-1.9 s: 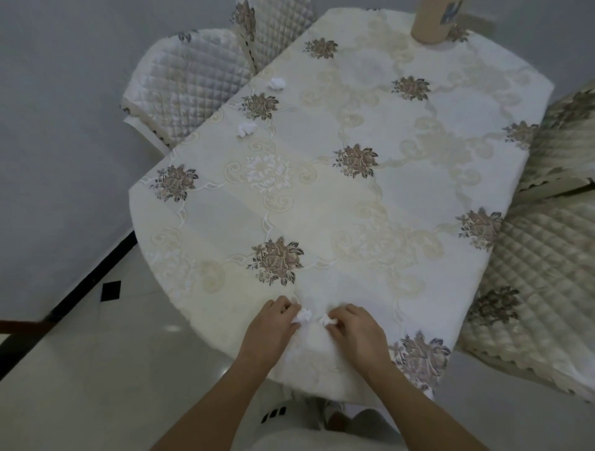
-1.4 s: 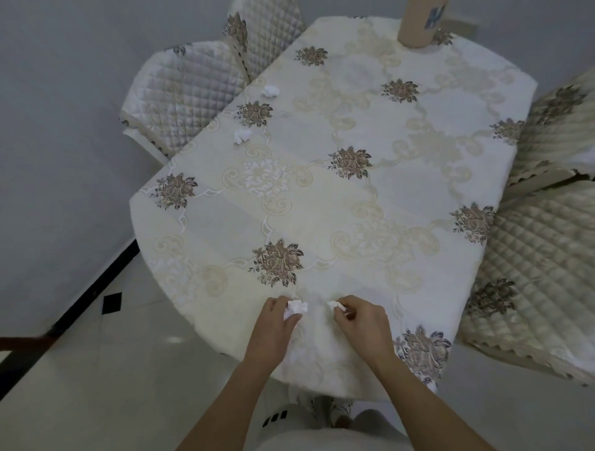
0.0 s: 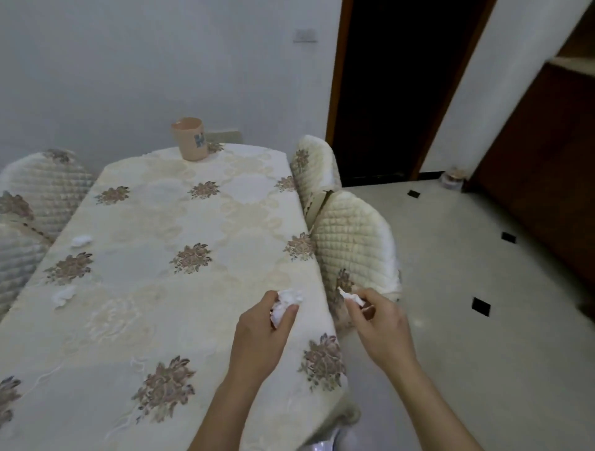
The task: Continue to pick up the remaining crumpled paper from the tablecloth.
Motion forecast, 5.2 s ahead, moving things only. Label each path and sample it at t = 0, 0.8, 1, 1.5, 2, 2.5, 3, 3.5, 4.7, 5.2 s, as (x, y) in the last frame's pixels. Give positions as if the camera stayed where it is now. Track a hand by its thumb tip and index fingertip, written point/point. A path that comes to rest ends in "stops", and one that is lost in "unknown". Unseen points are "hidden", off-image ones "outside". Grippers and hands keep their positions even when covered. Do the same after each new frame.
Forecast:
crumpled white paper: (285, 305) (456, 252) (480, 227) (464, 188) (420, 131) (388, 110) (358, 89) (316, 92) (201, 84) (192, 92)
crumpled white paper: (351, 298) (516, 266) (532, 236) (499, 192) (445, 134) (406, 112) (370, 89) (323, 88) (200, 83) (181, 93)
left hand: (295, 308)/(291, 310) (465, 254)/(453, 258) (489, 227)/(477, 230) (472, 187)/(459, 191) (420, 133)/(419, 132) (390, 111)/(387, 113) (361, 88)/(356, 96) (318, 91)/(315, 96) (202, 84)/(202, 87) (192, 93)/(191, 96)
right hand: (350, 302)/(352, 310) (513, 270)/(511, 276) (532, 239)/(532, 245) (498, 194)/(501, 200) (446, 136)/(447, 140) (406, 114)/(407, 117) (370, 91)/(372, 92) (324, 90)/(326, 92) (201, 85)/(205, 85) (182, 93)/(182, 96)

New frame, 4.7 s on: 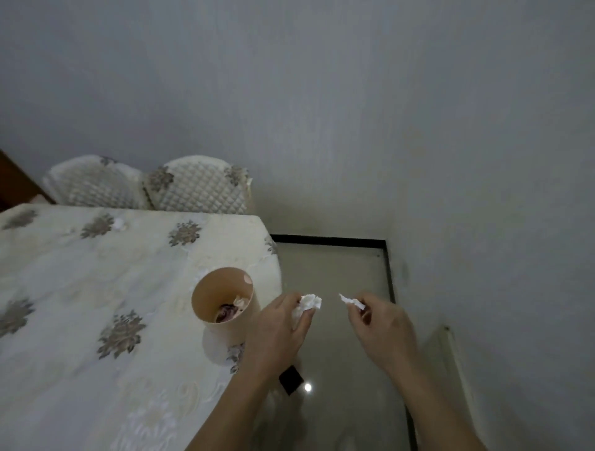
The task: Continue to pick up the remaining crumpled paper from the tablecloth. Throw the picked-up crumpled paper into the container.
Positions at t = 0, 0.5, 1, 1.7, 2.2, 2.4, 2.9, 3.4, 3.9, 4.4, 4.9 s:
crumpled white paper: (307, 305) (205, 284) (197, 273) hidden hidden hidden hidden hidden hidden hidden hidden
crumpled white paper: (352, 302) (249, 263) (216, 266) hidden hidden hidden hidden hidden hidden hidden hidden
left hand: (311, 307)/(304, 309) (209, 285)/(202, 284) (205, 278)/(186, 262) (190, 270)/(173, 255) (253, 244)/(242, 228) (283, 241)/(273, 224) (303, 229)/(295, 213) (309, 172)/(299, 165) (283, 151)/(272, 148) (240, 130)/(228, 128) (201, 124)/(191, 127)
right hand: (354, 306)/(362, 319) (247, 265)/(250, 267) (216, 267)/(212, 258) (215, 262)/(210, 241) (286, 241)/(286, 224) (318, 244)/(321, 225) (332, 235)/(337, 220) (326, 182)/(328, 175) (306, 159)/(304, 151) (266, 131)/(262, 124) (225, 127)/(220, 125)

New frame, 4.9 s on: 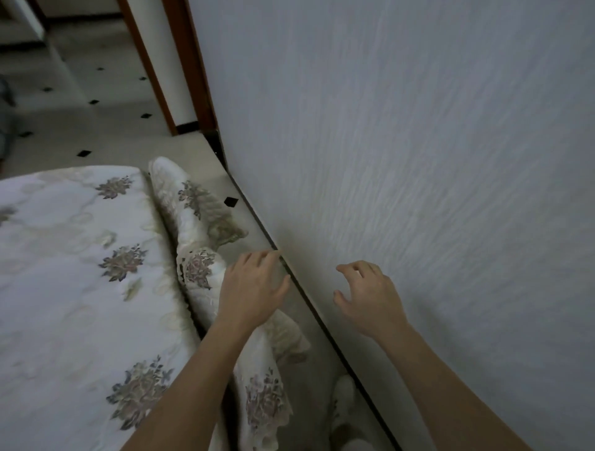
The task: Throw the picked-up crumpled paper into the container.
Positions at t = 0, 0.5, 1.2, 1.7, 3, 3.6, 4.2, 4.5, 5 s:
crumpled white paper: (131, 289) (131, 289) (131, 289) (131, 289) (131, 289) (123, 286) (63, 258) (4, 213) (18, 218)
crumpled white paper: (106, 239) (106, 239) (106, 239) (106, 239) (106, 239) (104, 239) (54, 210) (5, 175) outside
left hand: (287, 277)/(277, 259) (235, 214)/(221, 208) (183, 177)/(169, 176) (128, 159)/(117, 162) (119, 277)/(103, 294) (127, 276)/(123, 282) (63, 244)/(64, 252) (6, 198)/(14, 206) (20, 201)/(21, 207)
right hand: (338, 296)/(340, 276) (274, 213)/(271, 205) (208, 170)/(206, 169) (151, 147)/(146, 145) (92, 230)/(71, 236) (113, 236)/(103, 236) (55, 209)/(61, 210) (6, 174)/(20, 175) (2, 180)/(20, 169)

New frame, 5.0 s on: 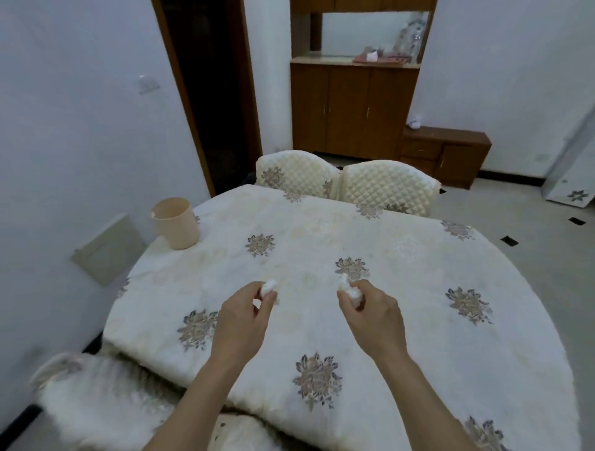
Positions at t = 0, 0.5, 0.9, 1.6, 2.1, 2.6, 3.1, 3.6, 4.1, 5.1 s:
crumpled white paper: (269, 288) (89, 402) outside outside outside outside (23, 205) (121, 177) (157, 177) hidden
crumpled white paper: (351, 291) (194, 341) (87, 380) outside outside outside (67, 208) (138, 188) (155, 190) hidden
left hand: (273, 291)/(276, 293) (87, 408)/(93, 417) outside outside outside outside (15, 203)/(13, 204) (113, 172)/(114, 176) (148, 173)/(155, 173) (150, 184)/(166, 176)
right hand: (343, 292)/(355, 309) (182, 352)/(193, 351) (69, 394)/(91, 389) outside outside outside (53, 205)/(60, 212) (128, 182)/(135, 187) (148, 184)/(151, 189) (155, 200)/(168, 199)

